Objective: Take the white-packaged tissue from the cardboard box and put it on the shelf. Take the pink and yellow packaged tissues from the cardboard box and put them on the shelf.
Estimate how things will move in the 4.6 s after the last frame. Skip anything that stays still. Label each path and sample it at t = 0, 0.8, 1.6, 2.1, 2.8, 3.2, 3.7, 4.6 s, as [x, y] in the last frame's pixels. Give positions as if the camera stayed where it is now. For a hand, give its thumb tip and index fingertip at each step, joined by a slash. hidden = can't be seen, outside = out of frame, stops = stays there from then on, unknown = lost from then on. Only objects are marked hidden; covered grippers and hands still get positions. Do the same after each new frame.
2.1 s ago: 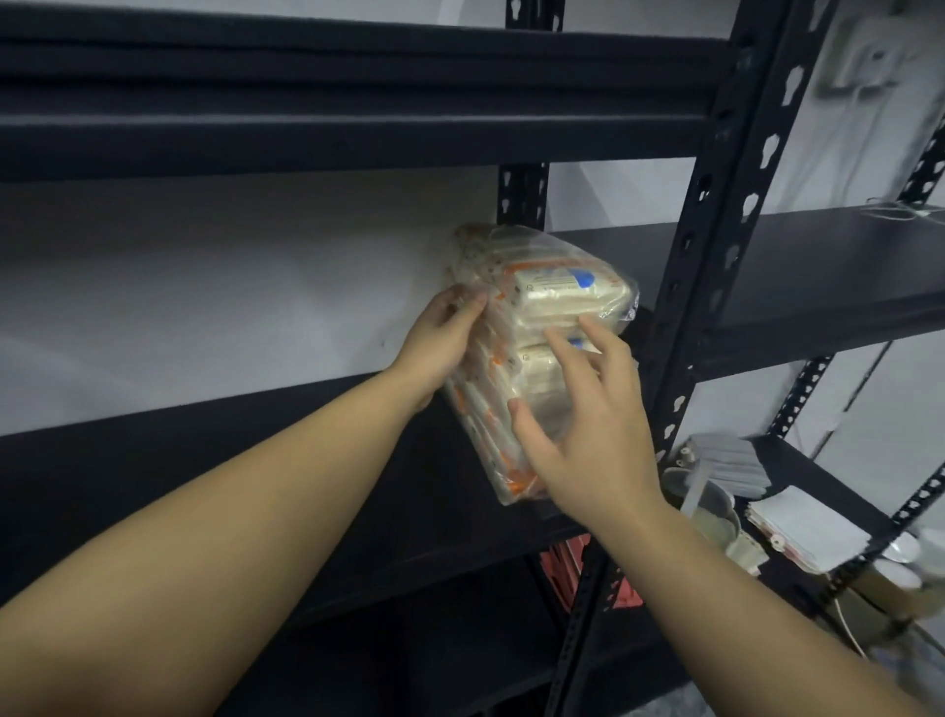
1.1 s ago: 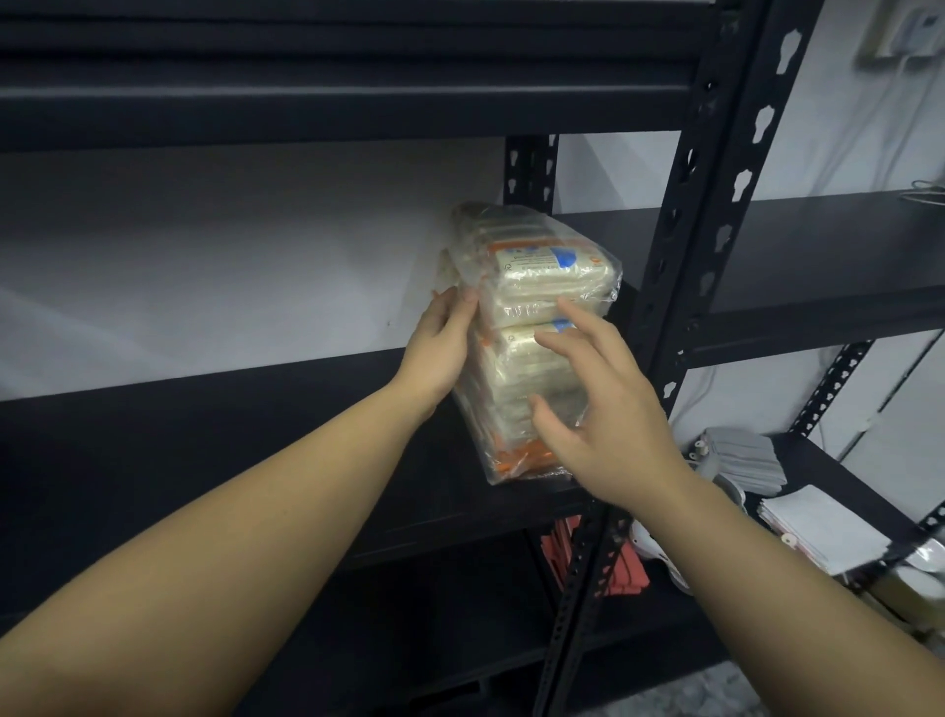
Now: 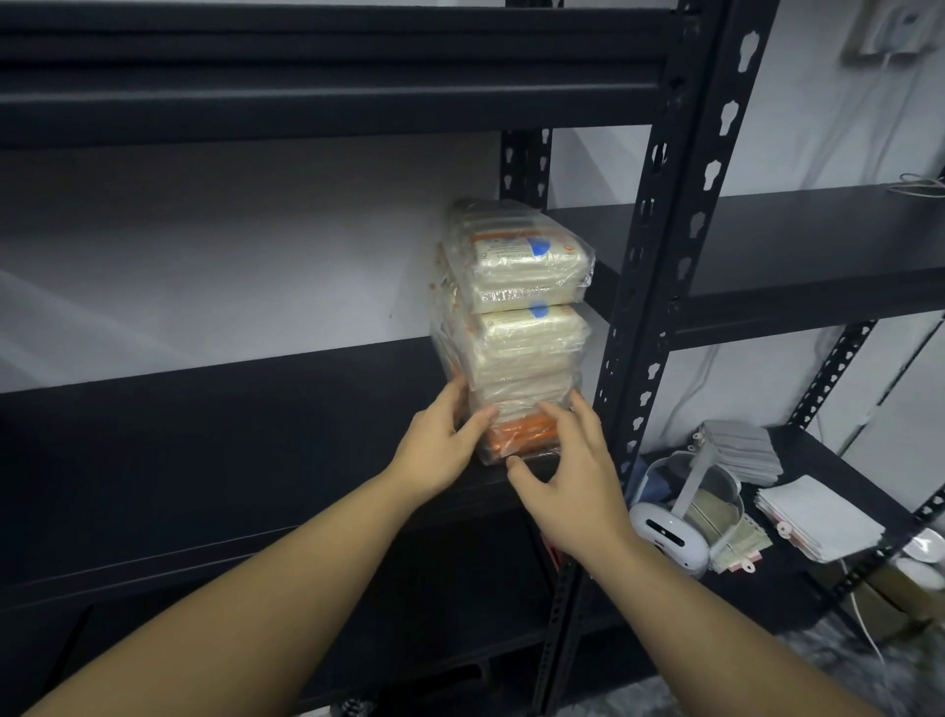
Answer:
stack of white tissue packs in clear wrap: [512, 328] [514, 326] [491, 327] stops
left hand: [498, 407]/[488, 372] [484, 422]/[463, 370] outside/[170, 674] outside outside outside outside outside
right hand: [508, 460]/[534, 398] [511, 456]/[543, 391] outside/[263, 659] outside outside outside outside outside

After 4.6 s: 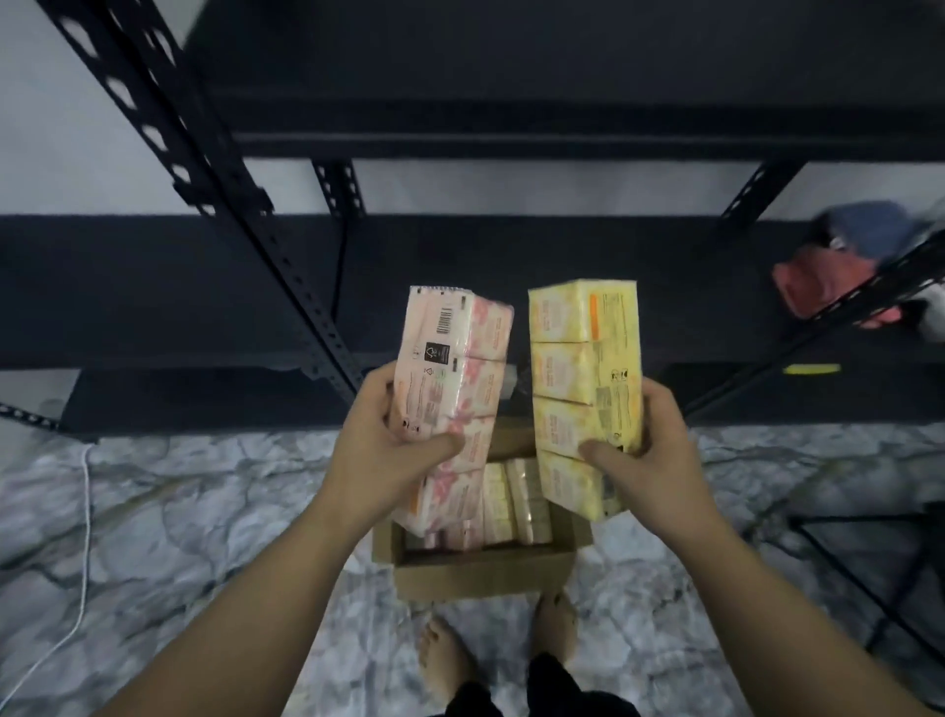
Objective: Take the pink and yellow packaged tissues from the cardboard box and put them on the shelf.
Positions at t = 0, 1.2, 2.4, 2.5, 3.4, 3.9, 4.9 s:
pink tissue multipack: [450, 407] [518, 51] outside outside [487, 38] outside outside
yellow tissue multipack: [586, 396] [709, 47] outside outside [733, 48] [737, 10] [706, 3]
left hand: [454, 444]/[422, 373] outside outside outside outside outside outside
right hand: [584, 449]/[615, 386] outside outside outside outside outside outside

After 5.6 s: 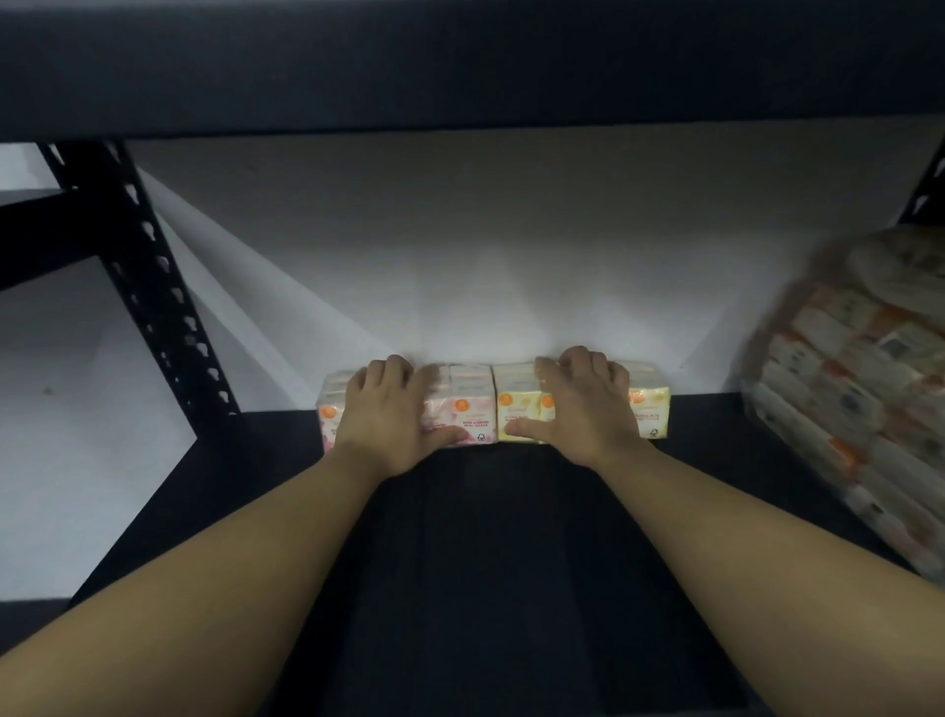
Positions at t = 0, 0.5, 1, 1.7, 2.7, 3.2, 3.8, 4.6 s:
left hand: [466, 429]/[428, 373] [446, 455]/[426, 384] [398, 643]/[371, 530] outside outside outside outside outside
right hand: [510, 423]/[541, 368] [523, 438]/[544, 376] [471, 637]/[512, 538] outside outside outside outside outside

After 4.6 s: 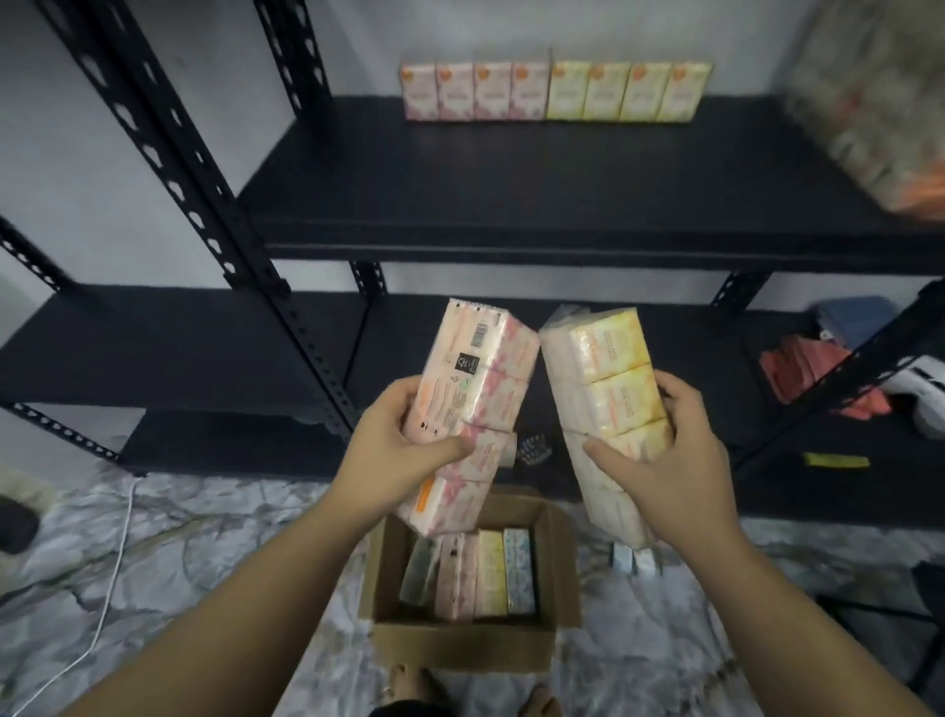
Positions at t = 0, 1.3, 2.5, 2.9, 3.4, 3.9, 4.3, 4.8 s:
pink tissue multipack: [465, 417] [441, 122] [425, 20] [421, 3] [425, 84] [402, 134] [373, 124] [386, 136]
yellow tissue multipack: [611, 423] [624, 150] [646, 135] stops
left hand: [469, 447]/[443, 387] [449, 157]/[451, 141] [445, 45]/outside outside [368, 86]/[362, 65] [370, 135]/[348, 107] [347, 126]/[330, 140] [377, 131]/[373, 142]
right hand: [589, 448]/[642, 378] [596, 159]/[605, 95] [467, 25]/outside [437, 123]/[453, 52] [445, 149]/[458, 77] [417, 144]/[437, 116] [410, 114]/[443, 84] [409, 115]/[425, 102]

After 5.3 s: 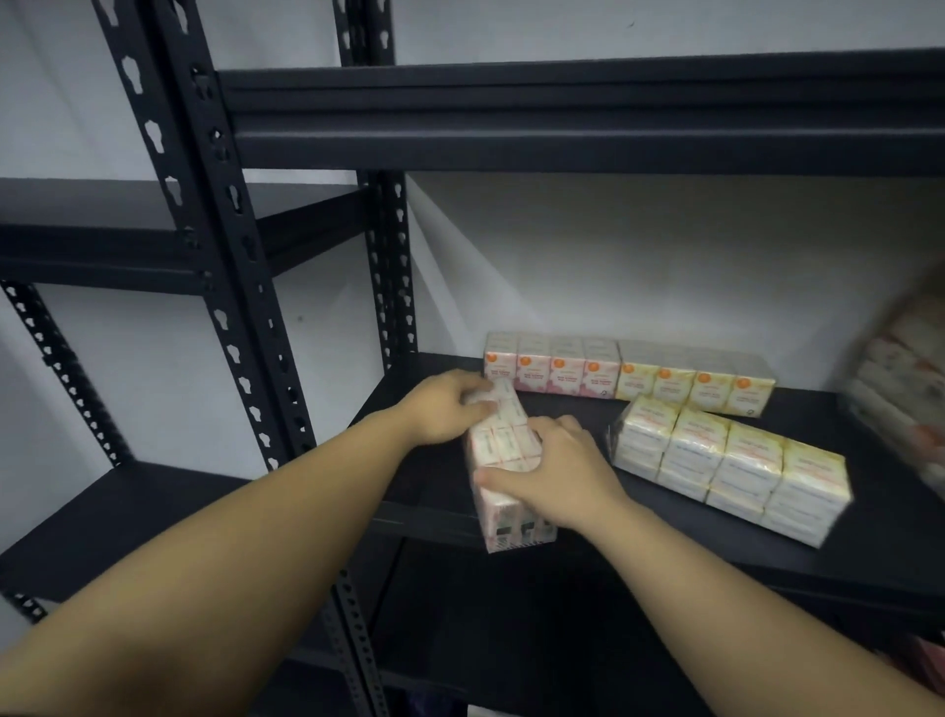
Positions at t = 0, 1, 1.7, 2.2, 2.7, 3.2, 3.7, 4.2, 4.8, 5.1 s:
pink tissue multipack: [506, 461] [521, 421] [556, 391] [561, 393] [561, 393] [561, 393] [562, 394] [551, 393] stops
yellow tissue multipack: [729, 466] [735, 461] [772, 470] [765, 469] [773, 472] [763, 455] [767, 455] [732, 421] [712, 403] [714, 404]
left hand: [493, 406]/[488, 384] [554, 440]/[543, 387] [583, 405]/[569, 362] [691, 471]/[686, 420] [696, 443]/[681, 400] [674, 470]/[663, 400] [644, 436]/[639, 390] [576, 402]/[578, 369] stops
right hand: [476, 475]/[513, 430] [668, 450]/[692, 402] [707, 469]/[720, 413] [804, 487]/[830, 444] [827, 473]/[857, 434] [804, 493]/[840, 442] [718, 459]/[743, 407] [687, 436]/[704, 381] [669, 417]/[684, 367] [670, 420]/[688, 371]

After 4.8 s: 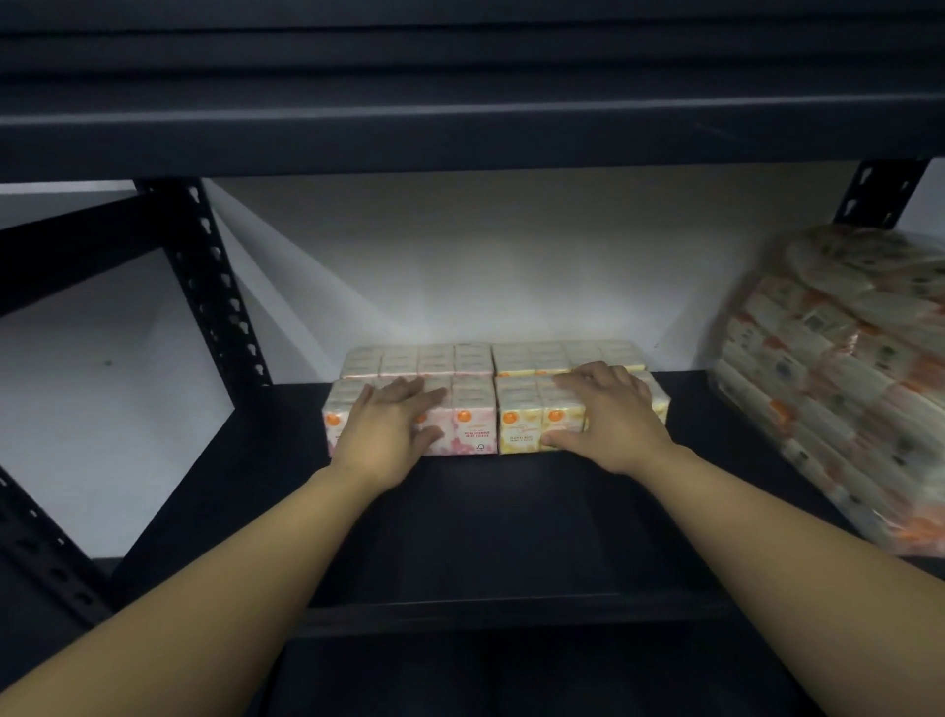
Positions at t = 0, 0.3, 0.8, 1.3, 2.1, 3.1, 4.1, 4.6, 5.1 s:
left hand: [439, 425]/[441, 382] [442, 428]/[443, 385] [442, 435]/[438, 382] [423, 592]/[409, 509] outside outside outside outside outside
right hand: [544, 431]/[556, 371] [545, 435]/[560, 375] [535, 440]/[554, 377] [481, 579]/[505, 515] outside outside outside outside outside

